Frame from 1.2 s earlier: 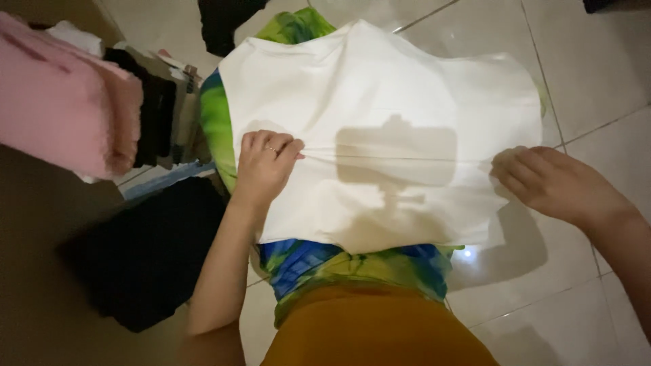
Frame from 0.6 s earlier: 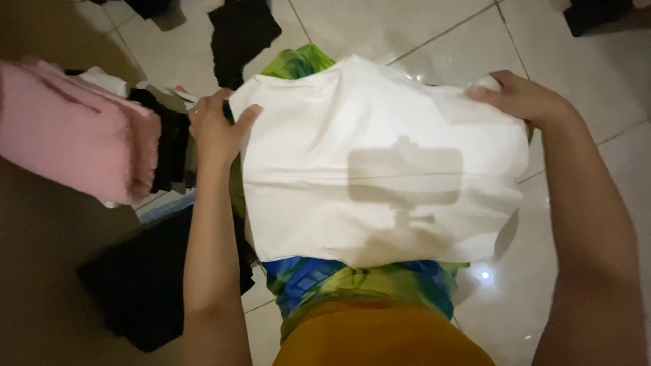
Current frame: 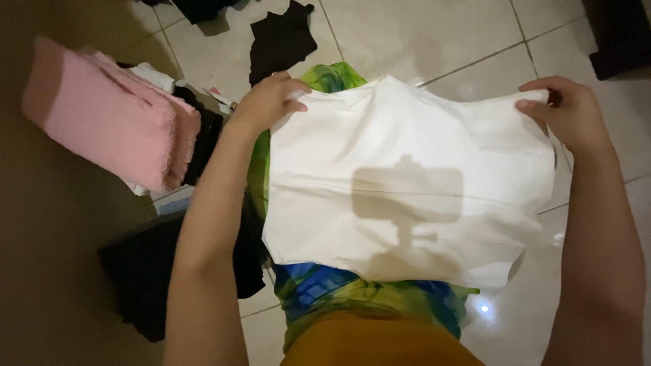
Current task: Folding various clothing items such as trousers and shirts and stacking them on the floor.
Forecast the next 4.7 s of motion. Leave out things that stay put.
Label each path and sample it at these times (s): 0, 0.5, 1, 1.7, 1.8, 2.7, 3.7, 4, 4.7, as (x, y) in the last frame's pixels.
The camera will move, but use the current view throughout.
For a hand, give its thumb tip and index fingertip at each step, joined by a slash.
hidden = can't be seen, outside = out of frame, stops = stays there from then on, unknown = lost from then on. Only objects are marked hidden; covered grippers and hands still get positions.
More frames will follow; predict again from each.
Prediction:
white sleeveless top: (402, 183) (400, 174) (398, 173) (405, 205) (404, 205) (409, 173) (395, 225) stops
left hand: (305, 112)/(305, 94) (286, 91)/(277, 89) (281, 77)/(273, 89) (261, 141)/(263, 135) (260, 141)/(262, 136) (296, 122)/(274, 96) (355, 235)/(359, 207) (358, 237)/(368, 208) (281, 232)/(277, 218)
right hand: (517, 108)/(524, 93) (561, 90)/(558, 94) (538, 85)/(543, 79) (555, 165)/(592, 134) (556, 169)/(570, 152) (523, 153)/(545, 123) (453, 242)/(430, 215) (377, 256)/(369, 222) (364, 248)/(361, 212)

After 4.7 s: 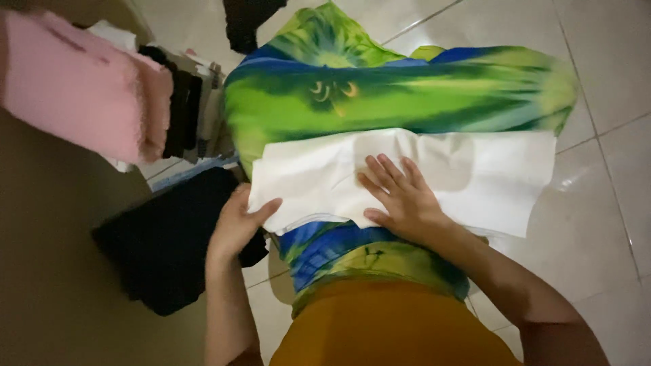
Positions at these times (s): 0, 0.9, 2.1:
white sleeveless top: (402, 183) (470, 173) (454, 173)
left hand: (278, 201)/(273, 187) (512, 237)/(509, 202) (399, 185)/(375, 173)
right hand: (367, 212)/(363, 174) (547, 230)/(488, 190) (505, 196)/(509, 181)

